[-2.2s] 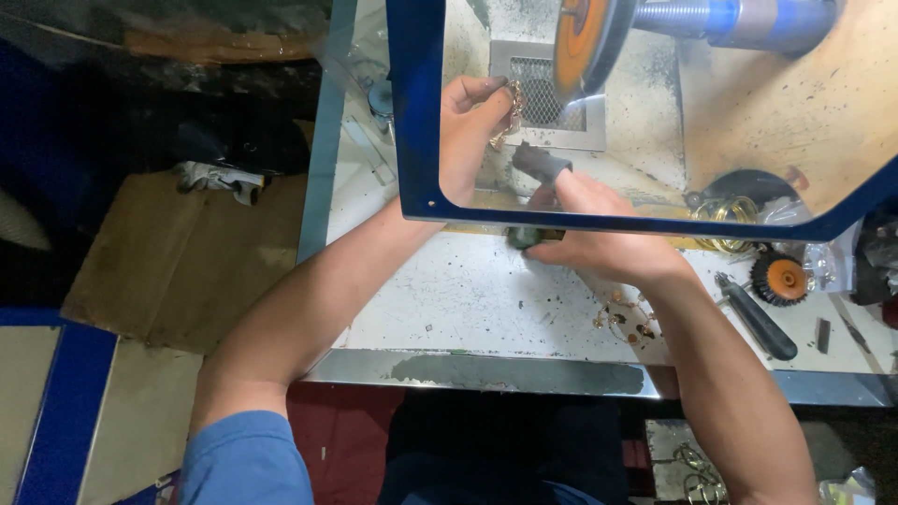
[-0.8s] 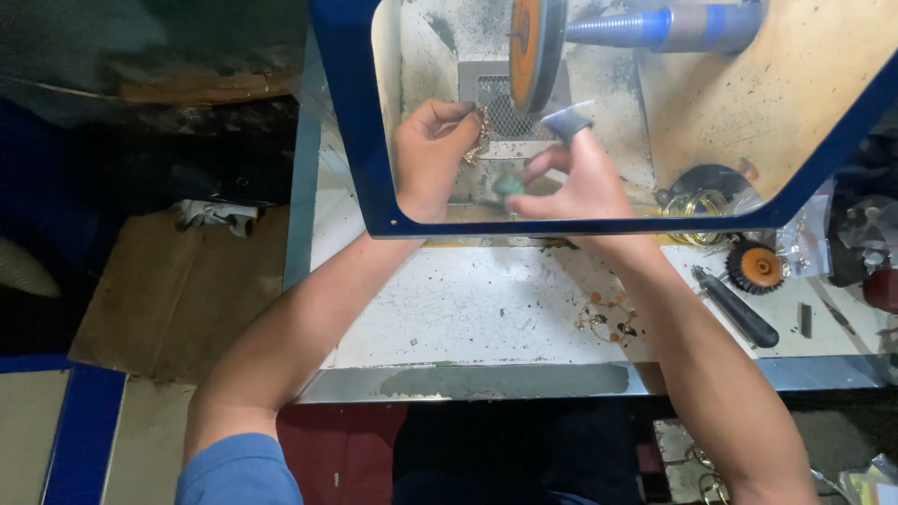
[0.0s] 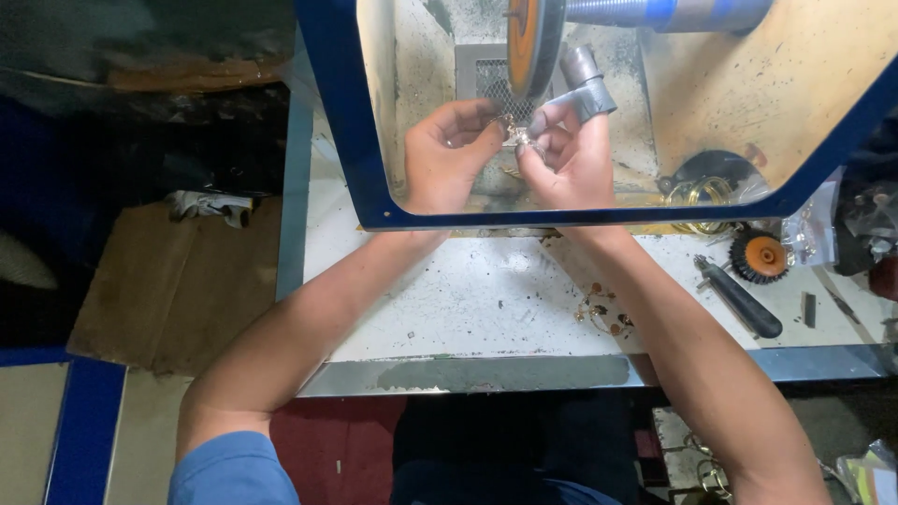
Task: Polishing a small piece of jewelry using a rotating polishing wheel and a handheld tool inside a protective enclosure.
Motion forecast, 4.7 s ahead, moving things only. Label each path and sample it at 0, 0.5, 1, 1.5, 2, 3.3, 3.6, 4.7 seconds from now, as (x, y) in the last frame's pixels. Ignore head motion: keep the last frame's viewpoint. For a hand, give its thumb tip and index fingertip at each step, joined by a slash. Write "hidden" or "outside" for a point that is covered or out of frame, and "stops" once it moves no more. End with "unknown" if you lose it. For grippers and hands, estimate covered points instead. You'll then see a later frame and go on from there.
gold chain-link bracelet: (515, 135) (519, 126) (511, 113) stops
left hand: (503, 126)/(494, 104) (506, 128)/(500, 113) (505, 101)/(500, 99) (510, 103)/(505, 96) (523, 119)/(506, 92) (513, 111)/(504, 104) (515, 121)/(508, 99) (517, 107)/(504, 98)
right hand: (521, 143)/(553, 108) (531, 126)/(565, 108) (522, 122)/(549, 103) (524, 115)/(554, 102) (518, 117)/(550, 94) (524, 118)/(553, 111) (529, 123)/(562, 87) (520, 114)/(553, 106)

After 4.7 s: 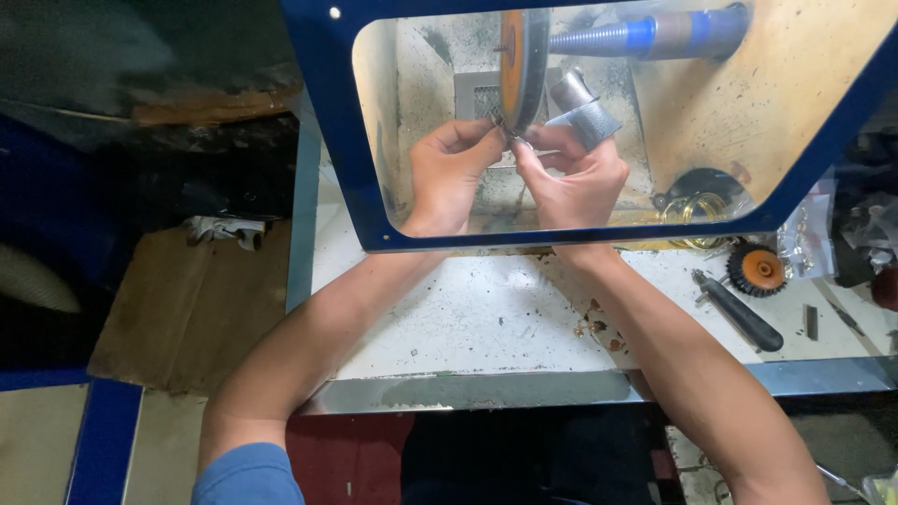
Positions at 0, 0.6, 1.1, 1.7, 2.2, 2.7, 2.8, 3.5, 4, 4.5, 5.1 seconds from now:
gold chain-link bracelet: (507, 135) (509, 139) (507, 139) (508, 131) (515, 147) (512, 133) (514, 132) (507, 133) (505, 149) (495, 151) (507, 154)
left hand: (510, 132)/(498, 123) (510, 143)/(496, 117) (505, 135)/(494, 125) (511, 131)/(500, 120) (513, 148)/(501, 128) (508, 134)/(498, 127) (510, 131)/(500, 124) (506, 132)/(494, 125) (503, 154)/(497, 138) (492, 148)/(490, 137) (496, 164)/(492, 149)
right hand: (512, 139)/(543, 131) (510, 143)/(539, 131) (516, 149)/(539, 134) (516, 141)/(550, 118) (517, 153)/(560, 122) (514, 139)/(556, 128) (516, 136)/(560, 127) (508, 131)/(555, 122) (504, 151)/(528, 118) (522, 150)/(538, 141) (522, 156)/(536, 135)

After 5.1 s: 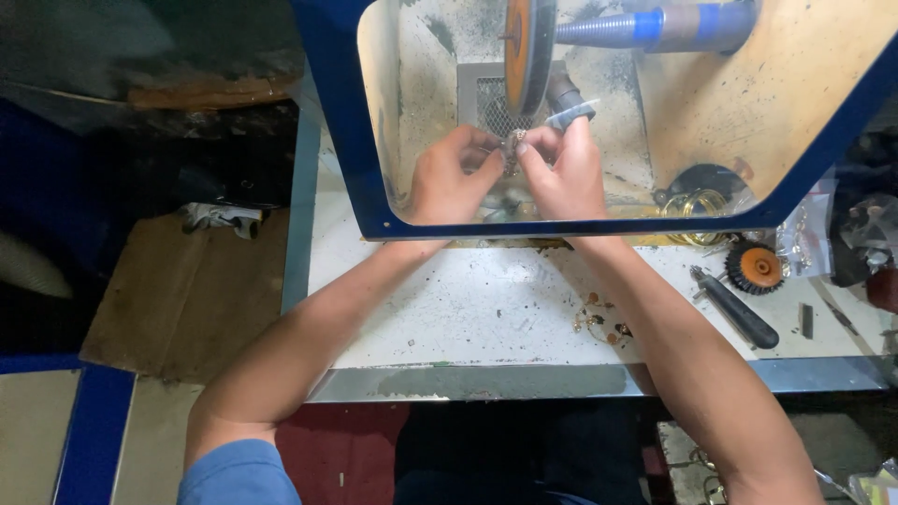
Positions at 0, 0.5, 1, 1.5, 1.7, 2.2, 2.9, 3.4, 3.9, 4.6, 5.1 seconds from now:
gold chain-link bracelet: (512, 144) (526, 153) (526, 141) (526, 141) (524, 135) (522, 130) (517, 130) (512, 120) (522, 136) (518, 130) (516, 128)
left hand: (501, 155)/(497, 139) (517, 166)/(519, 153) (516, 155)/(511, 148) (517, 149)/(508, 136) (517, 140)/(507, 126) (508, 130)/(504, 113) (500, 129)/(502, 113) (501, 117)/(489, 98) (508, 140)/(509, 122) (509, 126)/(496, 106) (513, 121)/(492, 103)
right hand: (527, 148)/(542, 127) (540, 151)/(546, 104) (523, 132)/(536, 114) (534, 136)/(546, 132) (534, 134)/(546, 134) (540, 133)/(546, 134) (530, 140)/(543, 134) (523, 134)/(553, 123) (537, 129)/(568, 109) (526, 136)/(552, 119) (526, 131)/(559, 109)

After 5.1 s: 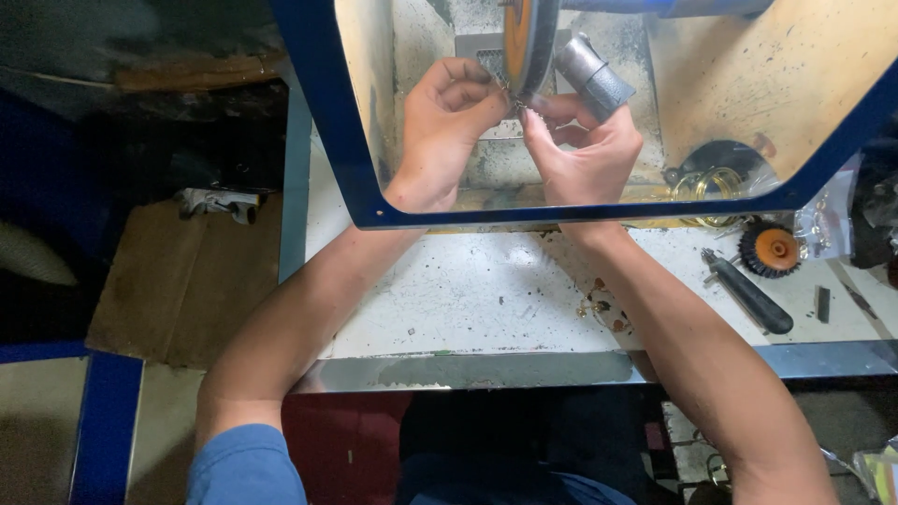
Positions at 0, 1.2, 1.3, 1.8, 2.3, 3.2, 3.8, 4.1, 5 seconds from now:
left hand: (513, 97)/(490, 78) (510, 94)/(506, 88) (510, 93)/(506, 86) (511, 96)/(504, 84) (515, 107)/(504, 91) (509, 96)/(502, 93) (511, 99)/(500, 89) stops
right hand: (526, 108)/(563, 83) (523, 109)/(558, 99) (524, 108)/(556, 97) (522, 108)/(560, 93) (524, 116)/(572, 64) (525, 111)/(564, 84) (523, 108)/(565, 87) (529, 115)/(587, 53) (525, 109)/(563, 100)

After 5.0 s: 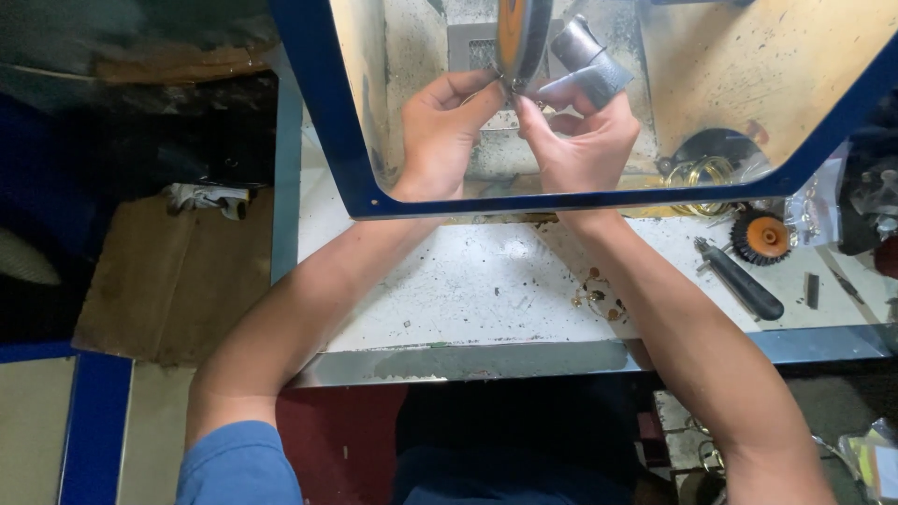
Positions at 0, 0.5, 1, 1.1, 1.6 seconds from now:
left hand: (507, 82)/(499, 75) (504, 92)/(496, 78) (508, 101)/(499, 91) (509, 94)/(499, 86) (505, 81)/(498, 76)
right hand: (519, 97)/(556, 89) (520, 99)/(568, 53) (525, 101)/(574, 44) (521, 101)/(566, 56) (518, 92)/(558, 70)

